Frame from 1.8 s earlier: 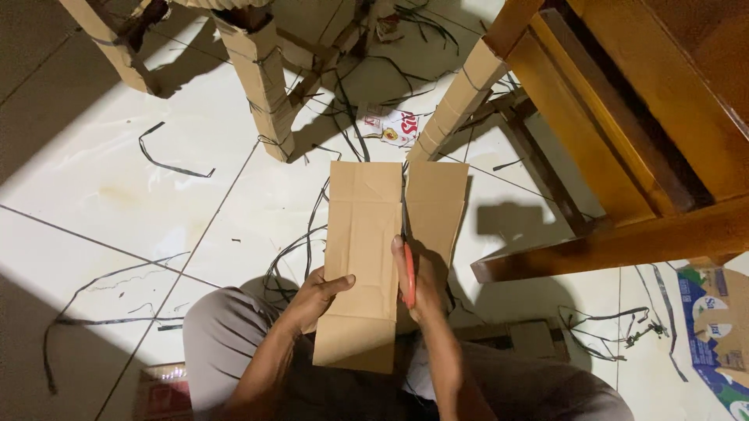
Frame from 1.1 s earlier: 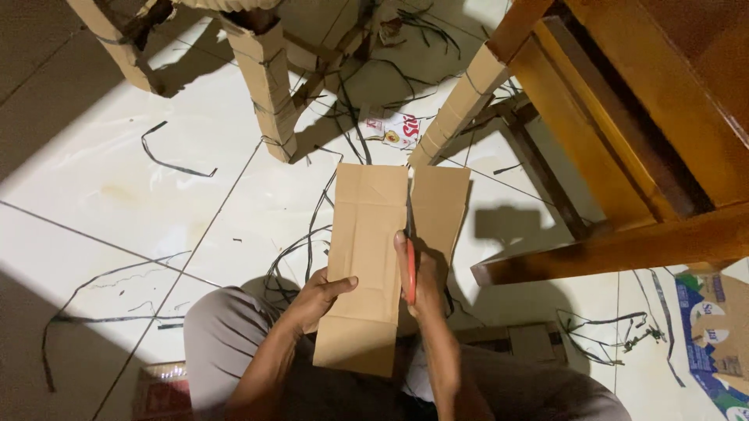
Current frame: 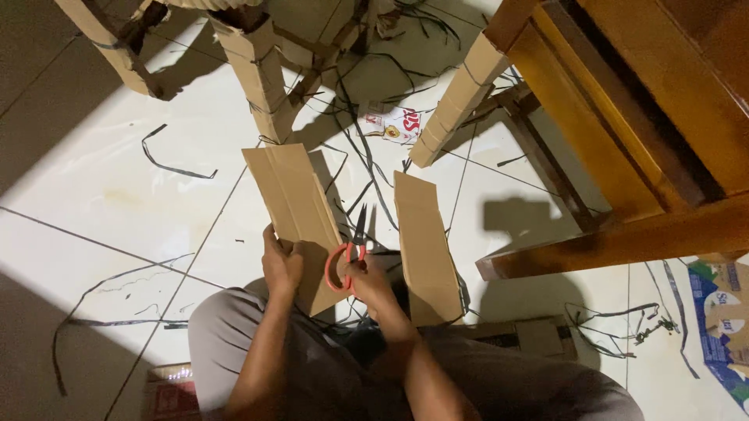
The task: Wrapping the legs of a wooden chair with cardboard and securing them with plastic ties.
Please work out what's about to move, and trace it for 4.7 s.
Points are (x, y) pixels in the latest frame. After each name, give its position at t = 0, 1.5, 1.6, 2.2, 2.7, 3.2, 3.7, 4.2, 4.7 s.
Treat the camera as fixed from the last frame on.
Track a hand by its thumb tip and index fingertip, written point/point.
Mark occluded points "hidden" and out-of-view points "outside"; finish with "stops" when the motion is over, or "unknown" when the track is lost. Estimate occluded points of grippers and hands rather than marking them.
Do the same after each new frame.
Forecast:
red-handled scissors: (353, 249) (334, 232) stops
creased brown cardboard piece: (296, 227) (307, 193) stops
smooth brown cardboard piece: (426, 248) (423, 245) (425, 254) (340, 216) (320, 221) (255, 180) (385, 187) (497, 236) (535, 259)
left hand: (297, 249)/(275, 226) (385, 281)/(381, 264) (397, 296)/(393, 279) (340, 280)/(327, 260) (327, 287)/(310, 266) (311, 287)/(294, 264) (368, 267)/(358, 247) (450, 281)/(453, 270) (505, 262)/(496, 247)
right hand: (344, 266)/(344, 269) (429, 265)/(450, 267) (433, 266)/(449, 266) (405, 344)/(411, 310) (440, 312)/(420, 309) (433, 258)/(425, 236) (445, 252)/(436, 248) (537, 273)/(529, 261) (557, 294)/(557, 297)

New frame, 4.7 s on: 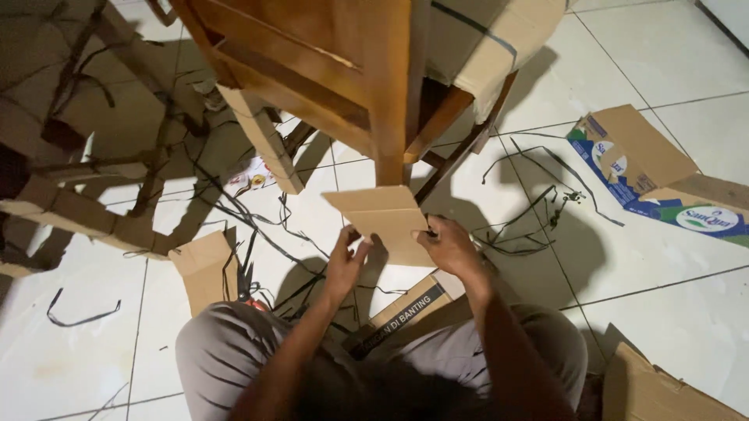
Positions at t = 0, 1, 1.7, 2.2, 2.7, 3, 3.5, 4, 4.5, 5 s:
smooth brown cardboard piece: (385, 222) (393, 205) (389, 197) (387, 203) (391, 210) (390, 209) (388, 206) (386, 204) stops
left hand: (368, 238)/(362, 228) (363, 204)/(372, 196) (362, 190)/(371, 172) (391, 212)/(387, 208) (397, 213)/(392, 218) (396, 213)/(391, 219) (391, 209)/(375, 195) (426, 199)/(366, 181) (418, 205)/(378, 183) (420, 200)/(377, 176)
right hand: (416, 239)/(423, 238) (427, 208)/(419, 203) (398, 209)/(406, 190) (385, 226)/(408, 195) (390, 244)/(416, 220) (391, 242)/(414, 219) (394, 235)/(421, 209) (406, 250)/(422, 216) (406, 243)/(416, 211) (417, 239)/(420, 207)

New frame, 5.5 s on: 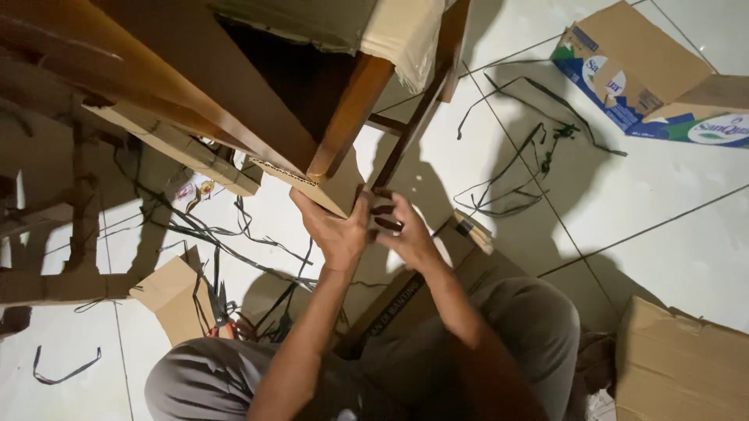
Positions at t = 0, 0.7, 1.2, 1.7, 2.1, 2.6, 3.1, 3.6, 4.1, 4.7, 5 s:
smooth brown cardboard piece: (325, 191) (325, 194) (327, 195) (324, 193) (328, 194) (323, 189) (327, 187) (329, 182) (341, 178) (321, 200) (327, 198)
left hand: (365, 196)/(316, 179) (363, 198)/(322, 181) (364, 201)/(324, 184) (359, 199)/(321, 184) (364, 205)/(331, 181) (361, 200)/(327, 177) (361, 207)/(330, 183) (360, 207)/(336, 185) (360, 212)/(343, 185) (352, 240)/(333, 206) (355, 234)/(332, 199)
right hand: (377, 238)/(385, 196) (376, 247)/(374, 222) (372, 251)/(375, 228) (360, 243)/(355, 238) (360, 245)/(360, 259) (360, 237)/(378, 201) (348, 229)/(355, 197) (355, 227)/(349, 207) (338, 219)/(341, 191) (339, 237)/(353, 212) (336, 296)/(337, 283)

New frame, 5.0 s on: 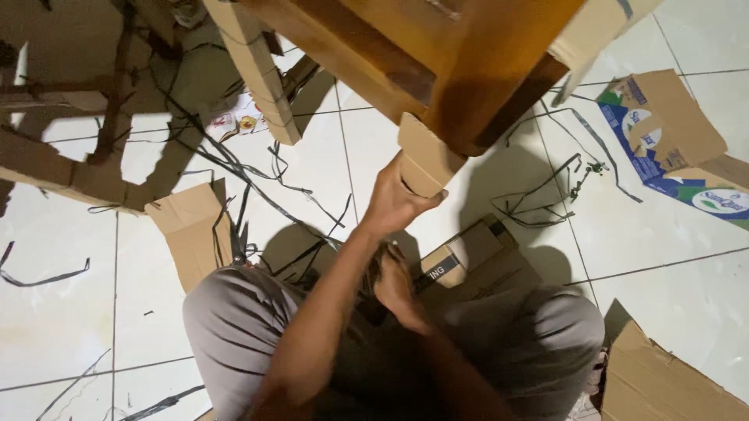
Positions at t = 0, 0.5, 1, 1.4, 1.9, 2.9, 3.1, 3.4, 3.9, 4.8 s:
smooth brown cardboard piece: (426, 158) (432, 165) (428, 161) (431, 162) (416, 167) (422, 174) (414, 171) (414, 167) stops
black plastic tie: (525, 215) (525, 215) (525, 215) (525, 215) (517, 218) (471, 211) (450, 220) (449, 233) (431, 204) (428, 210)
left hand: (440, 199)/(430, 160) (440, 204)/(427, 171) (441, 202)/(430, 163) (441, 202)/(431, 156) (440, 200)/(419, 166) (441, 204)/(424, 183) (440, 203)/(423, 175) (440, 202)/(418, 161) (435, 204)/(416, 157) (383, 151)/(413, 160)
right hand: (370, 259)/(373, 247) (382, 261)/(382, 251) (380, 311)/(384, 304) (373, 302)/(372, 289) (465, 226)/(465, 229) (473, 213)/(480, 206) (476, 217)/(476, 210) (507, 198)/(483, 196) (455, 165)/(450, 164) (441, 180)/(430, 144)

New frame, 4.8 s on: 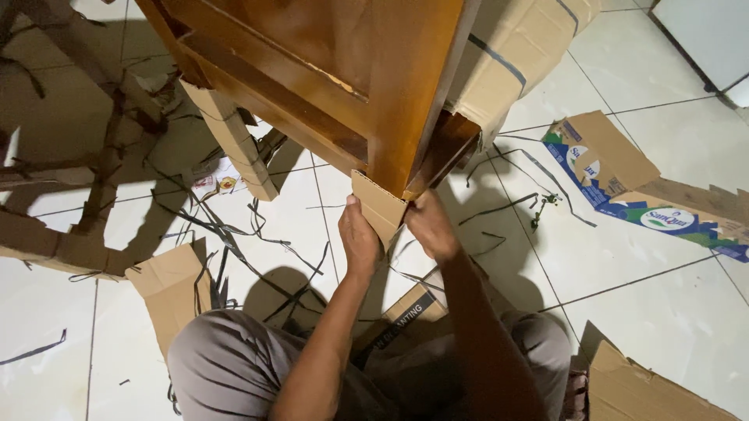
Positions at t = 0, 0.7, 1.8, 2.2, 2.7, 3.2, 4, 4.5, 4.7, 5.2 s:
black plastic tie: (398, 248) (375, 238) (356, 240) (358, 249) (358, 277) (370, 278) (378, 267) (363, 256) (366, 257) (374, 256)
left hand: (351, 200)/(379, 205) (346, 200)/(372, 215) (344, 226)/(358, 222) (357, 244)/(371, 257) (364, 237)/(369, 258) (376, 244)/(377, 255) (372, 251)/(377, 254) (371, 254)/(378, 256) (372, 259)/(373, 255) (370, 250)/(360, 239)
right hand: (404, 221)/(391, 191) (382, 254)/(377, 249) (375, 242)/(369, 245) (379, 243)/(373, 240) (369, 271)/(361, 268) (367, 277)/(360, 286) (393, 256)/(392, 248) (368, 240)/(370, 235) (367, 239)/(361, 234) (373, 241)/(365, 245)

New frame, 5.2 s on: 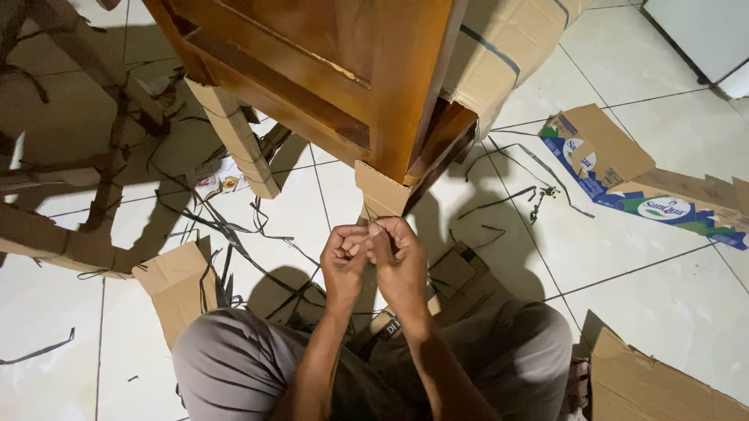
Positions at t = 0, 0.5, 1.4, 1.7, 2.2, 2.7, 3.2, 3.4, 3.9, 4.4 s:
black plastic tie: (373, 232) (374, 231) (376, 229) (382, 233) (393, 242) (385, 237) (387, 235) (386, 236) (382, 236) (380, 228)
left hand: (369, 241)/(360, 231) (369, 236)/(358, 233) (373, 237)/(358, 237) (382, 237)/(368, 233) (385, 235)/(377, 230) (380, 235)/(369, 232) (381, 240)/(368, 238) (382, 241)/(369, 240) (382, 242)/(368, 241) (372, 230)/(365, 217)
right hand: (372, 229)/(365, 234) (388, 244)/(376, 232) (387, 239)/(384, 229) (397, 250)/(387, 236) (412, 259)/(397, 250) (393, 249)/(395, 237) (397, 241)/(392, 233) (397, 246)/(392, 235) (392, 246)/(386, 239) (391, 233)/(390, 232)

